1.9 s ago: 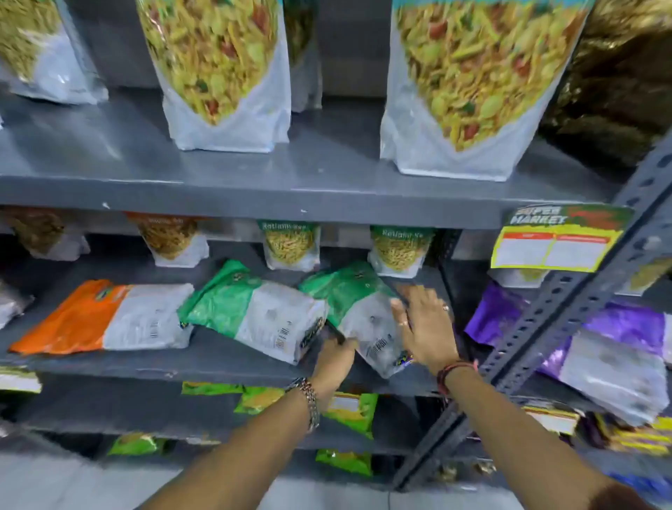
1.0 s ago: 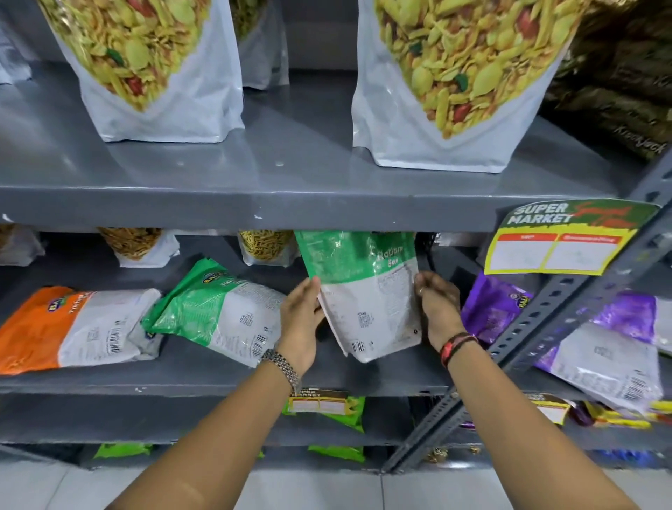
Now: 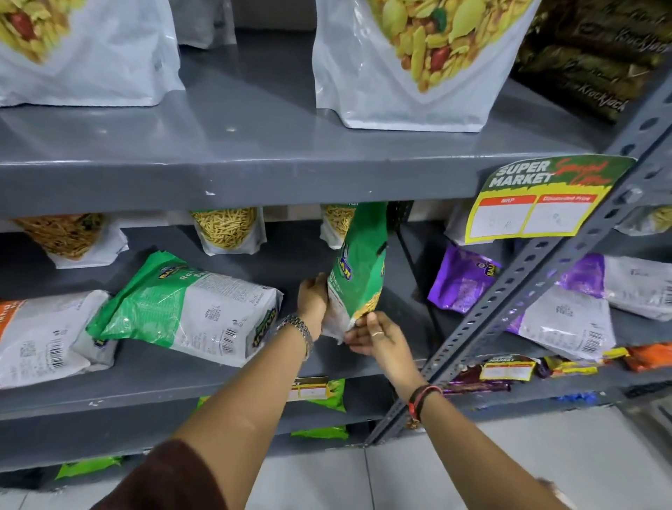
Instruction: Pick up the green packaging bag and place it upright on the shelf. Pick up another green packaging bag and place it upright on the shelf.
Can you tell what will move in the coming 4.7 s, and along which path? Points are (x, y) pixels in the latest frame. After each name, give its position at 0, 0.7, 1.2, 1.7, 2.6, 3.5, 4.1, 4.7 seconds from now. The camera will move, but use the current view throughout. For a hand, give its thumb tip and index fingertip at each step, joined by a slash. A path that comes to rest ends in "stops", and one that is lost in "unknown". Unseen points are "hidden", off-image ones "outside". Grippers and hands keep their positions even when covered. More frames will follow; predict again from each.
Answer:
green Balaji snack bag: (189, 310) (189, 310) (189, 310) (183, 318) (157, 274) (184, 285) (156, 274) (157, 272)
left hand: (324, 276)/(336, 282) (322, 309)/(311, 305) (284, 360)/(294, 349) (163, 342)/(180, 346) (125, 265)/(138, 255) (147, 300)/(158, 297) (121, 298)/(138, 295) (109, 368)/(122, 362)
right hand: (369, 314)/(356, 327) (399, 270)/(370, 276) (355, 351)/(344, 351) (241, 268)/(257, 280) (243, 290)/(224, 278) (242, 316)/(226, 326) (216, 294)/(211, 292) (145, 348)/(127, 334)

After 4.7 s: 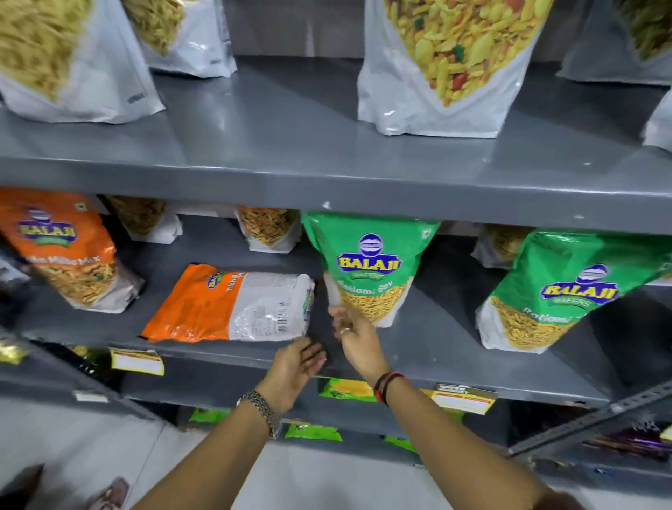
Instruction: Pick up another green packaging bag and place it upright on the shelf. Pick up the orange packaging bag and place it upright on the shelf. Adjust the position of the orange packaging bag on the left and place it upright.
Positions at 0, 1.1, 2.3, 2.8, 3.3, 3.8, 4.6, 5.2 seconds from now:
green Balaji snack bag: (369, 268) (383, 273) stops
orange Balaji snack bag: (231, 305) (208, 280) (218, 270) (208, 264) (202, 259) (209, 256) (196, 253) (196, 253)
orange Balaji snack bag: (65, 250) (65, 250) (65, 250) (65, 250) (65, 250) (65, 250) (84, 245) (81, 243)
left hand: (308, 341)/(314, 339) (136, 264)/(147, 276) (180, 254)/(193, 257) (192, 294)/(186, 292) (162, 261)/(203, 265) (84, 307)/(100, 306) (76, 286)/(65, 263) (71, 293)/(61, 272)
right hand: (344, 331)/(328, 316) (252, 273)/(245, 266) (218, 314)/(210, 303) (230, 231)/(224, 246) (228, 280)/(212, 304) (180, 319)/(185, 309) (86, 287)/(122, 270) (93, 295)/(128, 274)

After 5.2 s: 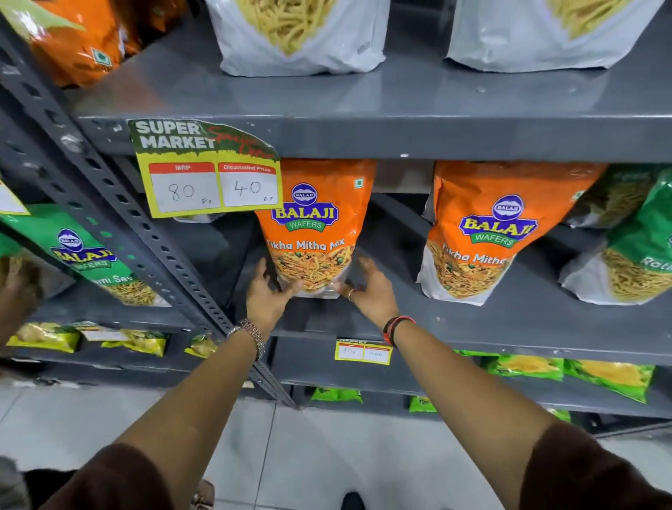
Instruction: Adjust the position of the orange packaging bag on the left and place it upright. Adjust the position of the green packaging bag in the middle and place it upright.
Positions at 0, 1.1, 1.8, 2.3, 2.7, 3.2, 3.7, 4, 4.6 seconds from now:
green Balaji snack bag: (628, 250) (628, 250) (628, 250) (628, 250) (624, 235) outside outside outside outside
orange Balaji snack bag: (491, 231) (505, 235) (493, 235) (459, 239) stops
orange Balaji snack bag: (311, 227) (295, 230) (295, 230) (295, 230) (295, 230) (295, 230) (295, 230) (295, 230) hidden
left hand: (302, 282)/(274, 259) (496, 279)/(457, 252) (485, 287)/(446, 260) (584, 322)/(562, 309) (656, 278)/(604, 244) outside/(648, 254) outside/(651, 254) outside/(630, 272) outside
right hand: (334, 283)/(352, 259) (519, 278)/(535, 244) (517, 277)/(533, 249) outside outside outside outside outside outside

